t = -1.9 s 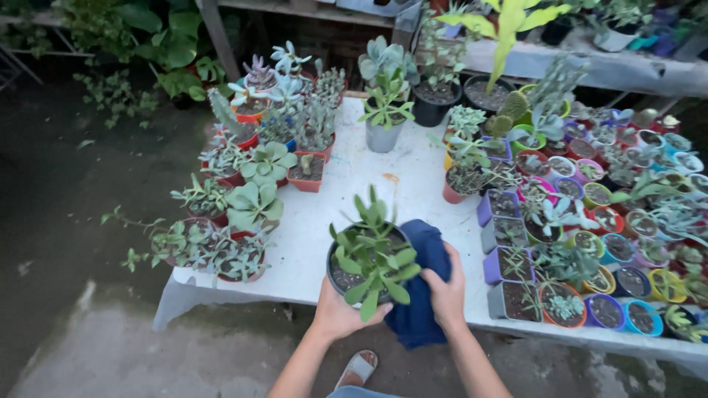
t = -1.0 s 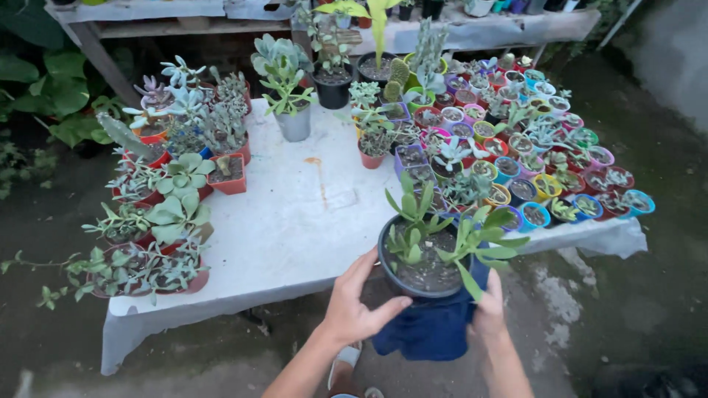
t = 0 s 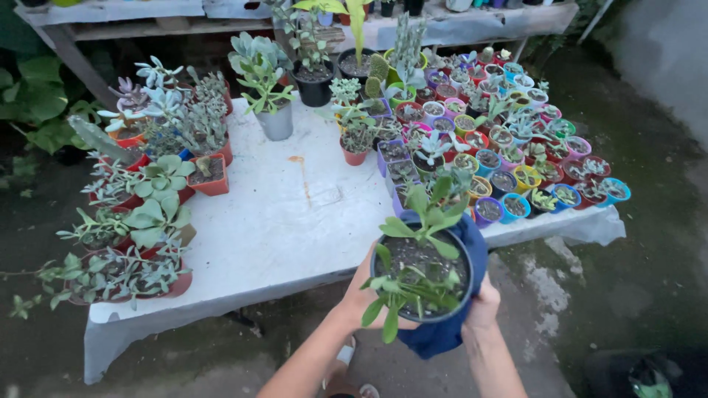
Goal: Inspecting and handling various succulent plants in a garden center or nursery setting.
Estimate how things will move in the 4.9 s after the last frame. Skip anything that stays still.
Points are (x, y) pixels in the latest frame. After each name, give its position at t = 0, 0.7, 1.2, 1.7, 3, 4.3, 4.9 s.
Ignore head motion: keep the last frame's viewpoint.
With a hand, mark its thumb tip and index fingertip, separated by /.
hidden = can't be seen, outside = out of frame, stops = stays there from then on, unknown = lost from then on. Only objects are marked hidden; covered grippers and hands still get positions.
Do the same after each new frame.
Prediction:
dark round pot with green jade-like succulent: (421, 276) (254, 201) (268, 166) (296, 140) (291, 153) (299, 151) (299, 146)
dark blue cloth: (445, 315) (316, 260) (258, 194) stops
small terracotta pot with dark bushy succulent: (355, 145) (355, 145) (357, 149) (362, 145) (360, 128) stops
left hand: (423, 322)/(402, 239) (311, 226)/(296, 210) (308, 183)/(285, 172) (329, 156)/(306, 144) (317, 163)/(269, 153) (320, 165)/(271, 149) (314, 157)/(274, 132)
right hand: (471, 273)/(457, 250) (307, 238)/(305, 206) (335, 173)/(355, 165) (345, 154)/(370, 147) (332, 147)/(331, 137) (321, 124)/(323, 133) (323, 134)/(313, 135)

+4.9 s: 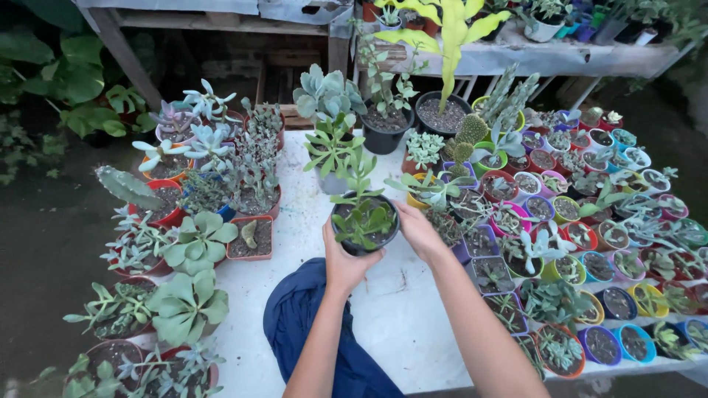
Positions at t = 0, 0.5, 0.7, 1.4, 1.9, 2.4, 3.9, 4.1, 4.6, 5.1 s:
dark round pot with green jade-like succulent: (365, 224) (378, 207) (382, 193) (389, 171) (388, 171) (387, 177) (391, 178) (391, 176) stops
left hand: (383, 252)/(341, 212) (388, 238)/(357, 193) (391, 225)/(358, 181) (402, 194)/(370, 163) (403, 191)/(360, 170) (404, 191)/(358, 177) (400, 192)/(358, 178) (401, 190)/(357, 176) (403, 187)/(358, 170) (402, 184)/(356, 173)
right hand: (393, 208)/(380, 204) (416, 172)/(408, 169) (424, 168)/(411, 166) (421, 175)/(420, 166) (417, 175)/(420, 165) (408, 173)/(417, 159) (405, 170)/(419, 159) stops

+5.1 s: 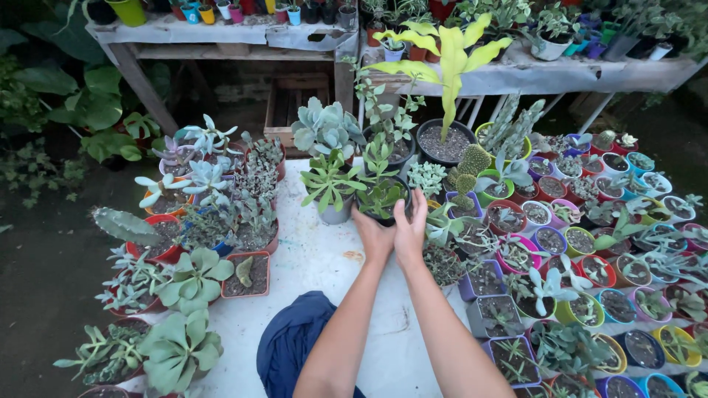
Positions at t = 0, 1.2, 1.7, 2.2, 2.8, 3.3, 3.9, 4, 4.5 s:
left hand: (402, 211)/(355, 198) (359, 210)/(315, 189) (353, 213)/(313, 194) (304, 160)/(306, 152) (326, 154)/(324, 155) (321, 141)/(317, 141) (301, 146)/(301, 148) (289, 142)/(290, 142) (287, 148)/(284, 150)
right hand: (400, 200)/(417, 187) (371, 224)/(410, 205) (374, 225)/(417, 209) (395, 289)/(406, 263) (472, 375)/(464, 356) (475, 370)/(467, 354) (495, 340)/(486, 325) (495, 296)/(484, 285) (408, 157)/(415, 151)

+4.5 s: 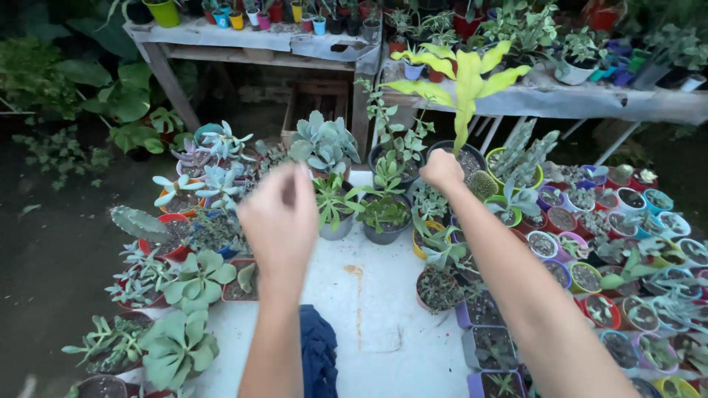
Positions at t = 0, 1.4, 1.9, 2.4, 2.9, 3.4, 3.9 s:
dark round pot with green jade-like succulent: (384, 219) (384, 219) (390, 221) (384, 214) (388, 212) (391, 217) (397, 209)
left hand: (304, 168)/(301, 169) (371, 276)/(367, 275) (403, 250)/(369, 224) (401, 235)/(366, 214) (404, 234)/(369, 214) (404, 242)/(374, 218) (454, 181)/(452, 179)
right hand: (423, 170)/(430, 164) (418, 163)/(424, 164) (434, 154)/(439, 150) (462, 154)/(464, 149) (433, 170)/(425, 164) (480, 180)/(473, 166) (642, 346)/(629, 304)

